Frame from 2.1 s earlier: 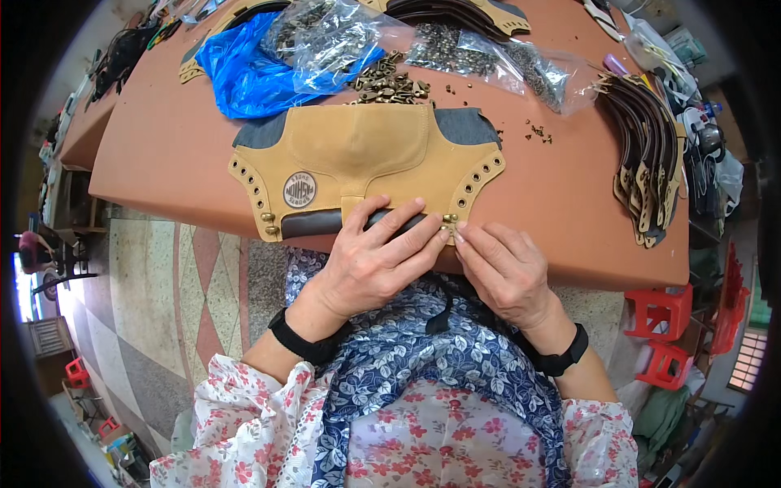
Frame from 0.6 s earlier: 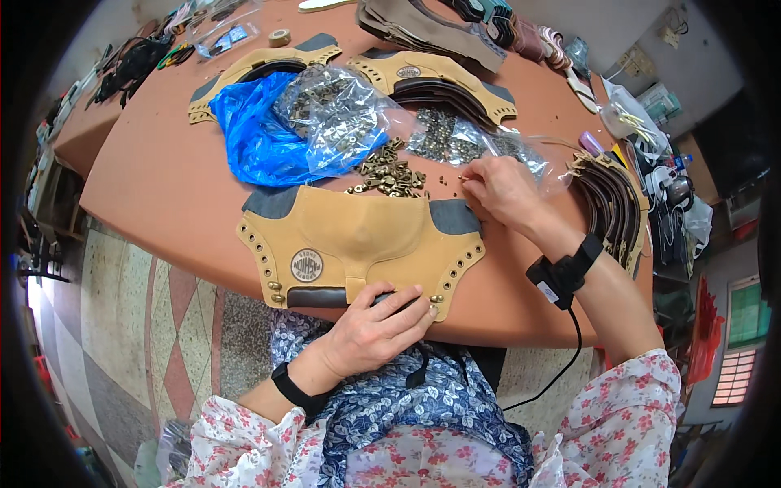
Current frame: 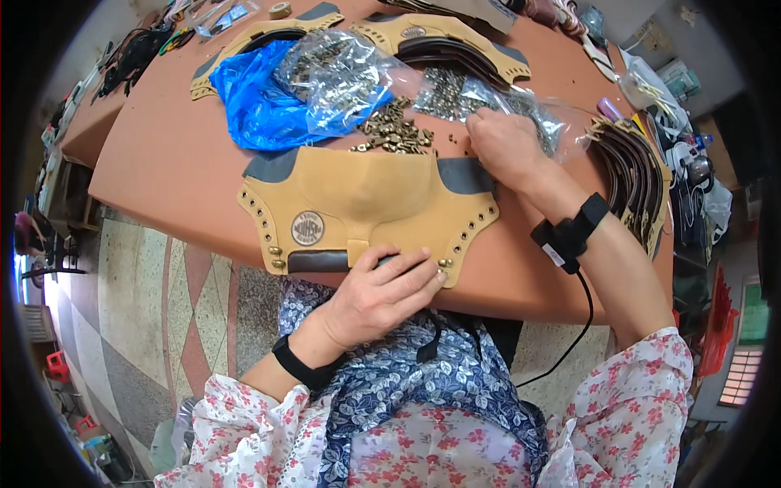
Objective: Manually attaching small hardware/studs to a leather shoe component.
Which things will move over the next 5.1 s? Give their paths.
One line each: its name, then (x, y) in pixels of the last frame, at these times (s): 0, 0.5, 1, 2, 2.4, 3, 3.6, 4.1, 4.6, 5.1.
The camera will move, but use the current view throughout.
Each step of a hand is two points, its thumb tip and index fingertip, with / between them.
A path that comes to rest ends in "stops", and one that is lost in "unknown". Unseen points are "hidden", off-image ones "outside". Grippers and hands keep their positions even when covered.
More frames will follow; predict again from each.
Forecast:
small brass rivet cap: (471, 121) (459, 275) (448, 273) (447, 272) (446, 273) (447, 270) (446, 275) (447, 271) (450, 274) (453, 274)
right hand: (478, 135)/(478, 137) (464, 278)/(467, 272) (456, 277)/(458, 269) (454, 286)/(454, 270) (452, 292)/(451, 277) (460, 291)/(461, 269) (451, 304)/(452, 277) (469, 274)/(474, 268) (449, 273)/(470, 291) (452, 274)/(474, 287)

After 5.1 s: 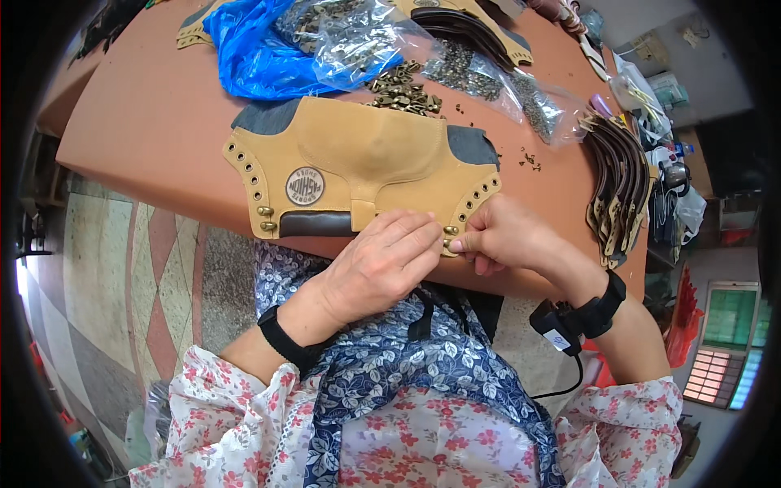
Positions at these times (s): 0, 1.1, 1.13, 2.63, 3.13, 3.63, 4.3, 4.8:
tan leather boot upper with brass hooks: (366, 167) (366, 167) (366, 167) (366, 167) (384, 156) (371, 169) (362, 178) (362, 175)
left hand: (415, 267)/(439, 238) (426, 256)/(441, 228) (425, 255)/(441, 228) (304, 227)/(319, 209) (263, 207)/(259, 185) (268, 227)/(268, 213) (272, 242)/(268, 220) (281, 240)/(279, 220)
right hand: (448, 245)/(469, 259) (452, 273)/(459, 229) (453, 274)/(460, 231) (489, 263)/(492, 239) (503, 235)/(491, 222) (493, 236)/(482, 221) (500, 217)/(491, 205) (505, 214)/(489, 204)

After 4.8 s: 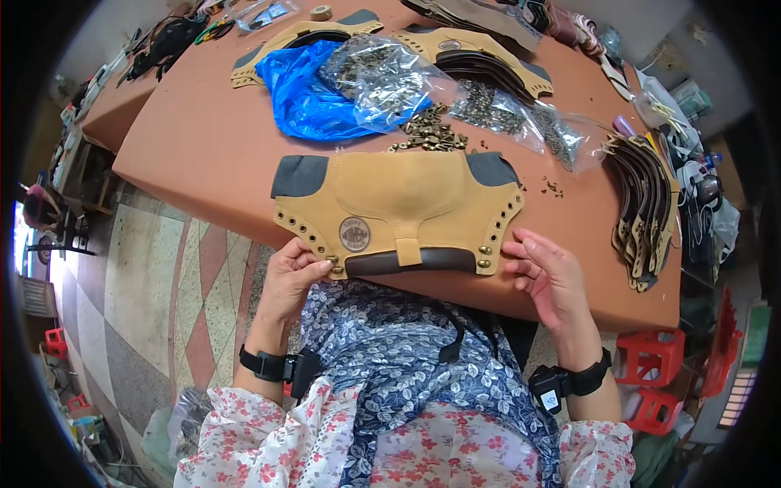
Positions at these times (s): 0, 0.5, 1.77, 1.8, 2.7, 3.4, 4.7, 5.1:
tan leather boot upper with brass hooks: (402, 207) (410, 212) (679, 165) (683, 170) (656, 192) (651, 193) (666, 190) (666, 190)
left hand: (328, 262)/(326, 245) (329, 264)/(329, 239) (405, 255)/(407, 190) (402, 250)/(407, 194) (386, 233)/(399, 221) (384, 230)/(397, 221) (409, 242)/(422, 223) (409, 242)/(421, 222)
right hand: (529, 240)/(517, 232) (507, 244)/(506, 232) (700, 244)/(704, 229) (708, 239)/(712, 228) (656, 244)/(656, 237) (652, 248)/(647, 250) (512, 92)/(522, 91) (516, 88)/(524, 93)

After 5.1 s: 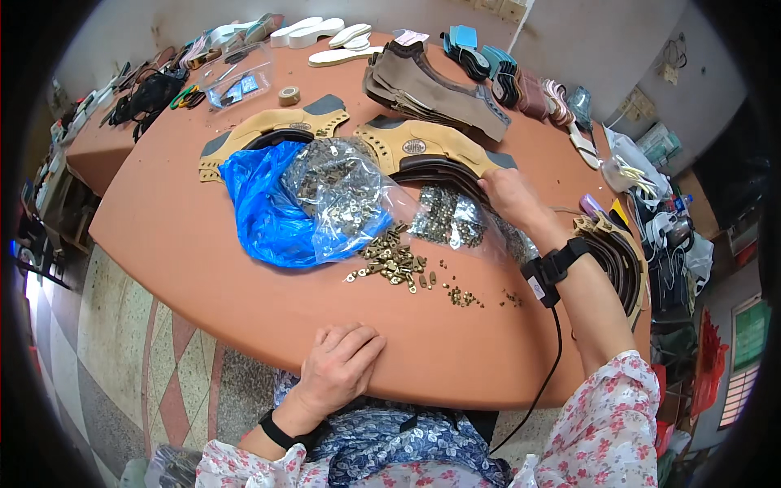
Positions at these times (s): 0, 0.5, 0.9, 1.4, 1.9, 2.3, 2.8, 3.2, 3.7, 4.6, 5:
tan leather boot upper without hooks: (433, 143) (444, 125) (470, 104) (367, 361) (344, 333) (347, 344) (356, 343) (359, 342) (358, 335) stops
left hand: (371, 356)/(382, 340) (372, 355)/(382, 341) (372, 350)/(380, 335) (390, 415)/(398, 389) (334, 376)/(350, 333) (352, 396)/(371, 378) (380, 411)/(403, 396) (389, 397)/(398, 385) (392, 390)/(397, 379) (388, 397)/(397, 386) (390, 397)/(397, 387)
right hand: (480, 184)/(488, 187) (510, 152)/(513, 146) (567, 165)/(570, 149) (436, 425)/(432, 408) (453, 390)/(448, 374) (431, 388)/(422, 370) (434, 382)/(430, 368) (518, 327)/(518, 320) (501, 329)/(498, 303) (524, 254)/(507, 228) (518, 249)/(515, 246)

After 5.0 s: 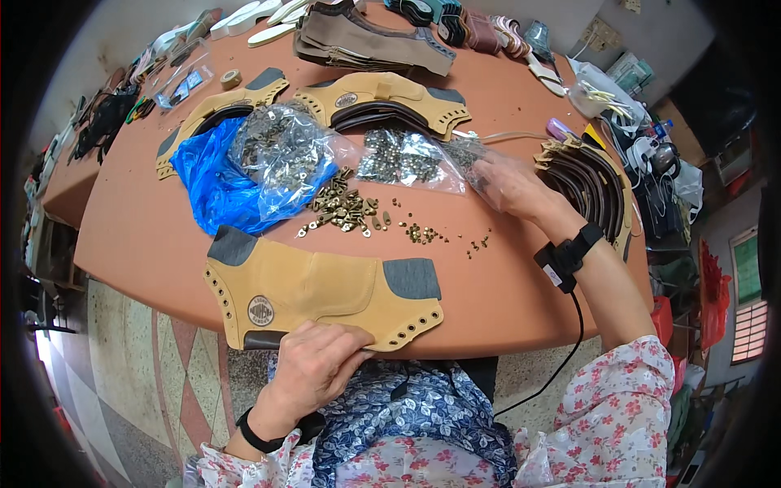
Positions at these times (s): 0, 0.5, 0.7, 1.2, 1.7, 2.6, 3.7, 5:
pinch of small brass rivets: hidden (507, 185) (518, 203) (469, 246) stops
pinch of small brass rivets: hidden hidden hidden hidden hidden (483, 183) (483, 238) (489, 244)
right hand: (483, 180)/(480, 177) (504, 184)/(504, 183) (516, 208)/(514, 202) (479, 246)/(475, 240) (525, 206)/(523, 204) (491, 188)/(476, 173) (490, 245)/(487, 239) (448, 141)/(459, 143)

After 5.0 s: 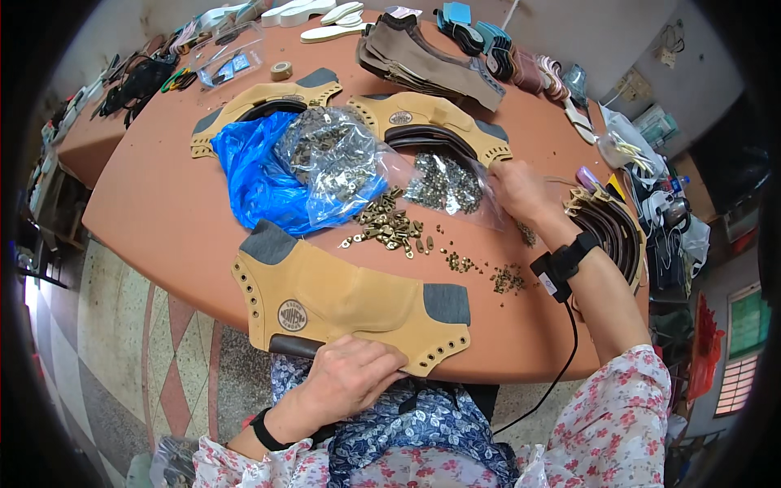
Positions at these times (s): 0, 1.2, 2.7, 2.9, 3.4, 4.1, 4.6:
pinch of brass rivet caps: hidden hidden hidden hidden (452, 182) (480, 185) (471, 246)
right hand: (488, 175)/(496, 179) (512, 195)/(518, 181) (468, 212)/(463, 180) (451, 205)/(450, 156) (446, 188)/(446, 171) (478, 190)/(477, 186) (472, 247)/(471, 241)

